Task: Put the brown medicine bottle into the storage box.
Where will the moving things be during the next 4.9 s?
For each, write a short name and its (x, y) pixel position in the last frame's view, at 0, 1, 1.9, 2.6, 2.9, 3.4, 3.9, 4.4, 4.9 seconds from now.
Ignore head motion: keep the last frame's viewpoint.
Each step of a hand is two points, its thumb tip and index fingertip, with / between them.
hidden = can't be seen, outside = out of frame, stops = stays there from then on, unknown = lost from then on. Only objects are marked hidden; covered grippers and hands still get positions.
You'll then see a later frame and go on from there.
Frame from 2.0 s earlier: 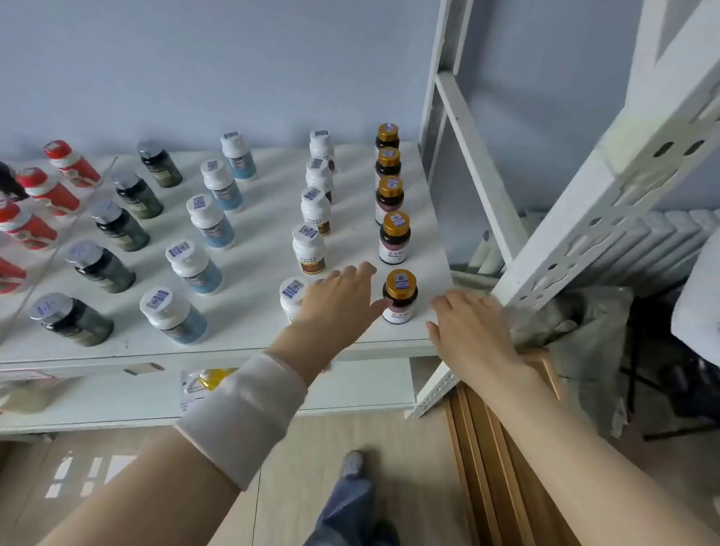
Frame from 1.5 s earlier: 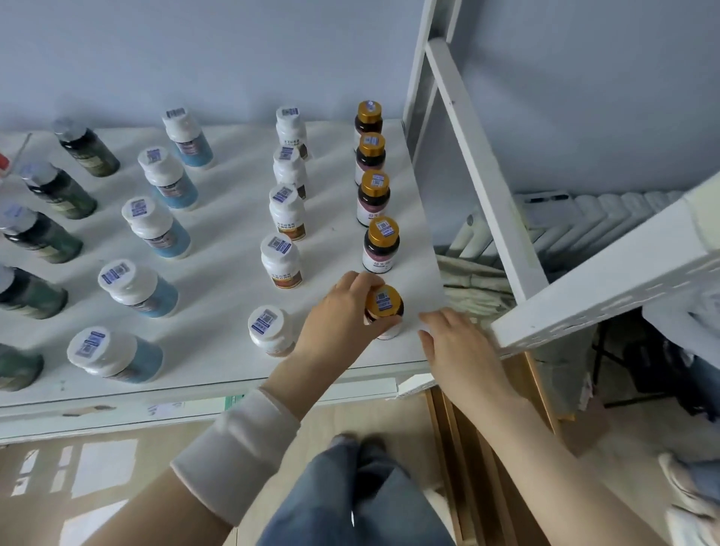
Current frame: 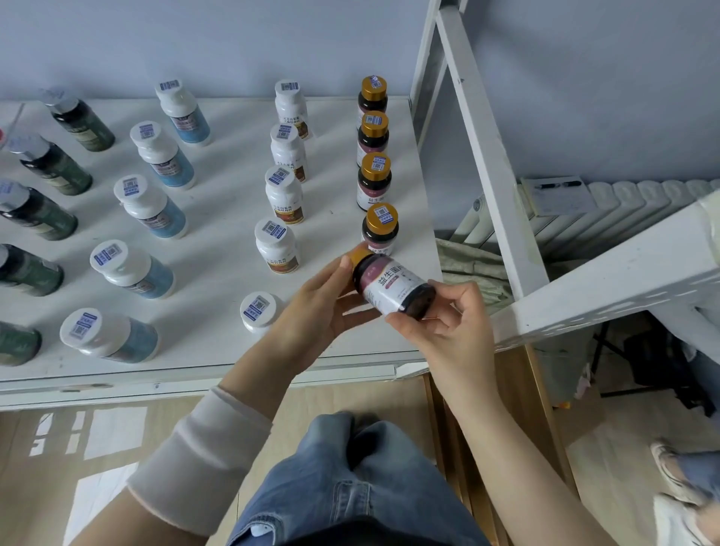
brown bottle with orange cap: (380, 227) (380, 227) (374, 201) (379, 201) (379, 197) (378, 202) (384, 217) (379, 225) (379, 225)
brown bottle with orange cap: (374, 180) (374, 180) (374, 180) (374, 180) (374, 180) (374, 180) (374, 180) (378, 186) (368, 135)
left hand: (355, 259)/(379, 249) (399, 309)/(402, 266) (338, 170)/(343, 157) (347, 189)/(356, 161) (337, 175)/(357, 162) (370, 180)/(373, 155) (387, 217)/(402, 189) (388, 184)/(389, 149) (336, 104)/(340, 91)
right hand: (389, 323)/(424, 289) (440, 341)/(438, 307) (399, 202)/(386, 200) (396, 205)/(405, 187) (378, 211)/(412, 177) (397, 240)/(418, 195) (415, 230)/(416, 198) (415, 221)/(419, 190) (394, 118)/(384, 128)

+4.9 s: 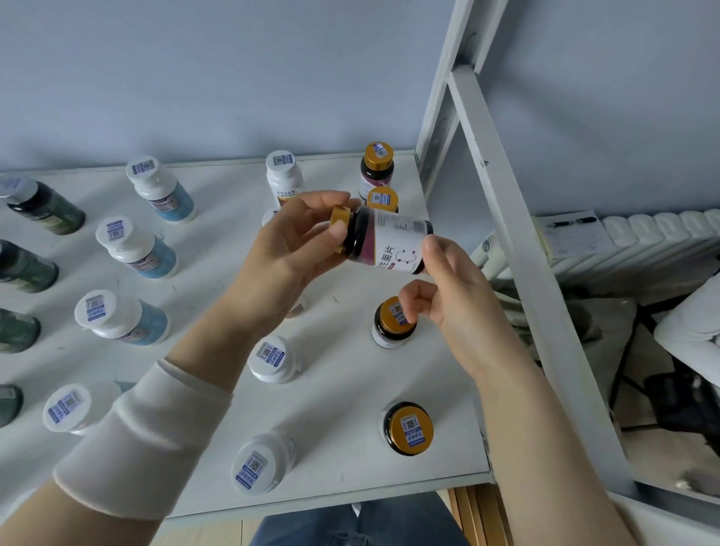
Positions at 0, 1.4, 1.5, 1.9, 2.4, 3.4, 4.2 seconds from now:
brown bottle with orange cap: (382, 239) (362, 256) (368, 254) (389, 254) (388, 267) stops
brown bottle with orange cap: (381, 200) (381, 200) (381, 200) (381, 200) (384, 213) (355, 183) (344, 214)
left hand: (347, 227)/(350, 204) (319, 229)/(341, 221) (331, 232)/(345, 214) (396, 259)/(408, 219) (401, 235)/(402, 198) (319, 143)/(325, 141) (297, 204)/(307, 172)
right hand: (418, 236)/(401, 231) (366, 298)/(397, 239) (384, 300)/(413, 246) (433, 295)/(442, 254) (432, 274)/(437, 235) (374, 200)/(378, 166) (373, 228)/(381, 207)

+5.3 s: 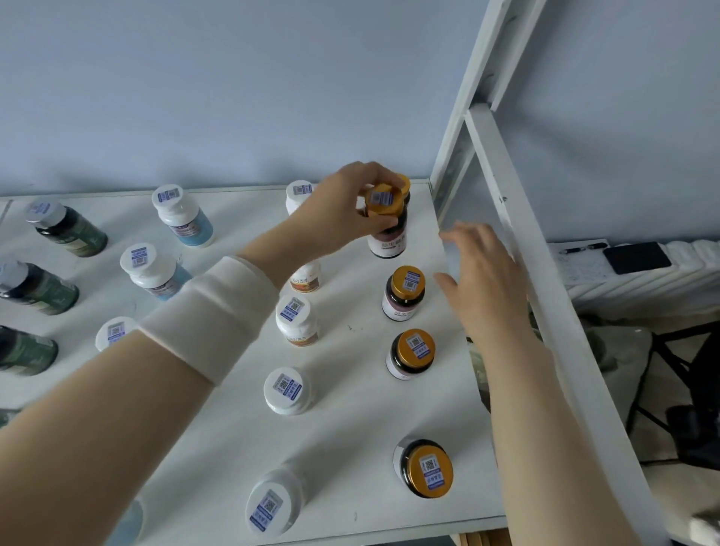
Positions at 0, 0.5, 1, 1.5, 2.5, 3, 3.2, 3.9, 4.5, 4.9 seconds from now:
brown bottle with orange cap: (386, 220) (395, 237) (394, 237) (394, 237) (394, 237) (394, 237) (394, 237) (394, 237) hidden hidden
brown bottle with orange cap: (401, 188) (401, 188) (391, 197) (355, 183) (349, 274) (338, 277) (341, 282) (104, 441) outside outside
left hand: (394, 219)/(402, 182) (407, 243)/(413, 212) (401, 195)/(399, 168) (337, 176)/(330, 146) (307, 274)/(310, 231) (288, 266)/(305, 234) (304, 263)/(306, 231) (91, 480)/(52, 387) unknown
right hand: (437, 269)/(444, 227) (433, 255)/(436, 216) (434, 244)/(437, 209) (408, 185)/(401, 174) (377, 299)/(385, 251) (344, 325)/(369, 256) (341, 338)/(377, 277) (231, 415)/(214, 349) outside outside

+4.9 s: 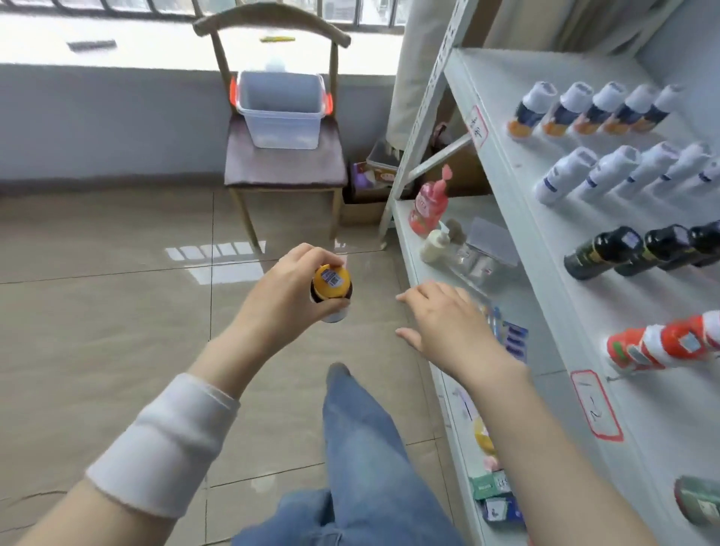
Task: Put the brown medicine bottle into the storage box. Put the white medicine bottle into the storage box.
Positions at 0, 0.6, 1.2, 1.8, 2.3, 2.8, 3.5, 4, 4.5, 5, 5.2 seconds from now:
brown bottle with orange cap: (331, 290) (252, 109) (286, 76) (310, 121) (309, 103) (311, 109) (311, 109) hidden hidden hidden hidden
left hand: (345, 305)/(339, 264) (258, 102)/(249, 79) (290, 62)/(285, 51) (310, 111)/(308, 102) (305, 92)/(304, 86) (284, 70)/(291, 60) (464, 291)/(500, 283) outside outside outside outside
right hand: (390, 321)/(393, 285) (308, 140)/(310, 119) (314, 88)/(317, 78) (321, 90)/(324, 81) (326, 86)/(329, 75) (311, 98)/(322, 89) (501, 343)/(534, 338) outside outside outside outside

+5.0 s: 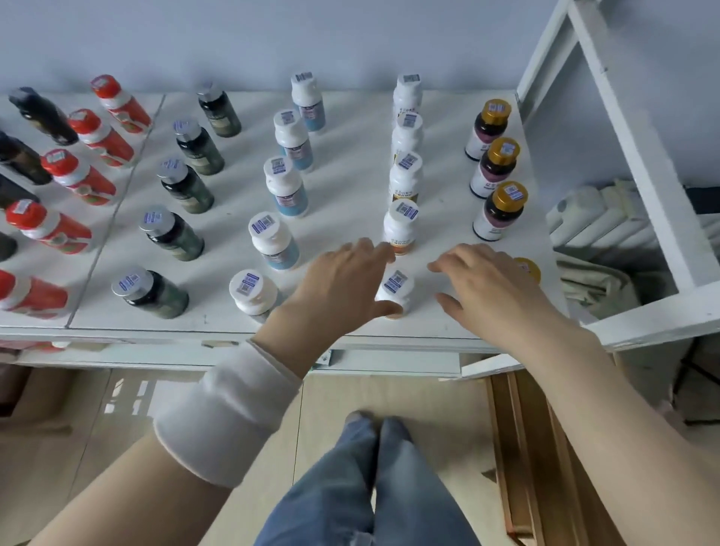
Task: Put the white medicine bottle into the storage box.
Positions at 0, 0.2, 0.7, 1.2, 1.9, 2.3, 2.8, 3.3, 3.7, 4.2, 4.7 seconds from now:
white bottle with brown and gold label: (401, 225) (401, 225) (401, 225) (401, 225) (401, 225) (401, 225) (401, 225) (401, 215) (409, 185) (412, 183) (407, 188)
left hand: (403, 299)/(394, 247) (411, 291)/(393, 256) (379, 272)/(376, 261) (375, 273)/(376, 254) (377, 251)/(387, 234) (398, 294)/(408, 261) (411, 266)/(409, 227) (403, 208)/(395, 180) (391, 163)/(389, 165) (395, 180)/(387, 151) (375, 160)/(392, 161)
right hand: (432, 285)/(424, 250) (434, 285)/(427, 256) (408, 301)/(416, 263) (416, 304)/(428, 259) (382, 329)/(420, 287) (430, 284)/(441, 247) (442, 253)/(452, 215) (434, 213)/(438, 192) (422, 211)/(433, 171) (435, 206)/(440, 169) (398, 205)/(435, 177)

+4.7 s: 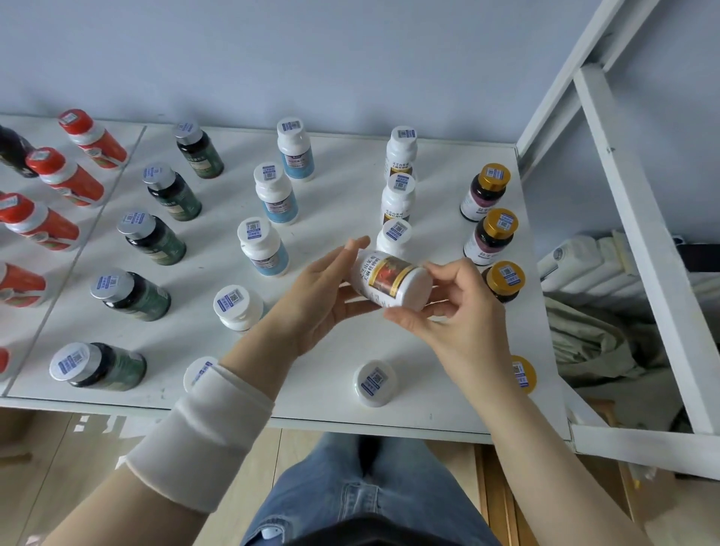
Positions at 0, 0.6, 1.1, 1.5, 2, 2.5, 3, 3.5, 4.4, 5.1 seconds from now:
white bottle with brown and gold label: (391, 279) (391, 298) (389, 305) stops
white bottle with brown and gold label: (393, 236) (393, 236) (393, 236) (396, 245) (408, 223) (408, 232) (404, 230) (400, 219) (398, 241) (398, 241)
white bottle with brown and gold label: (397, 196) (397, 196) (397, 196) (397, 196) (397, 196) (397, 196) (397, 196) (397, 196) (399, 197) (415, 171)
left hand: (358, 242)/(378, 239) (399, 308)/(414, 275) (415, 301)/(415, 255) (405, 252)/(407, 218) (372, 198)/(383, 202) (387, 219)/(391, 204) (365, 204)/(389, 199) (406, 205)/(410, 178) (408, 206)/(403, 169) (394, 155)/(392, 163)
right hand: (378, 311)/(422, 274) (430, 292)/(441, 251) (437, 275)/(449, 235) (434, 257)/(443, 228) (421, 247)/(426, 208) (419, 257)/(437, 222) (387, 253)/(423, 206) (426, 251)/(448, 207) (438, 223)/(437, 190) (425, 201)/(441, 165)

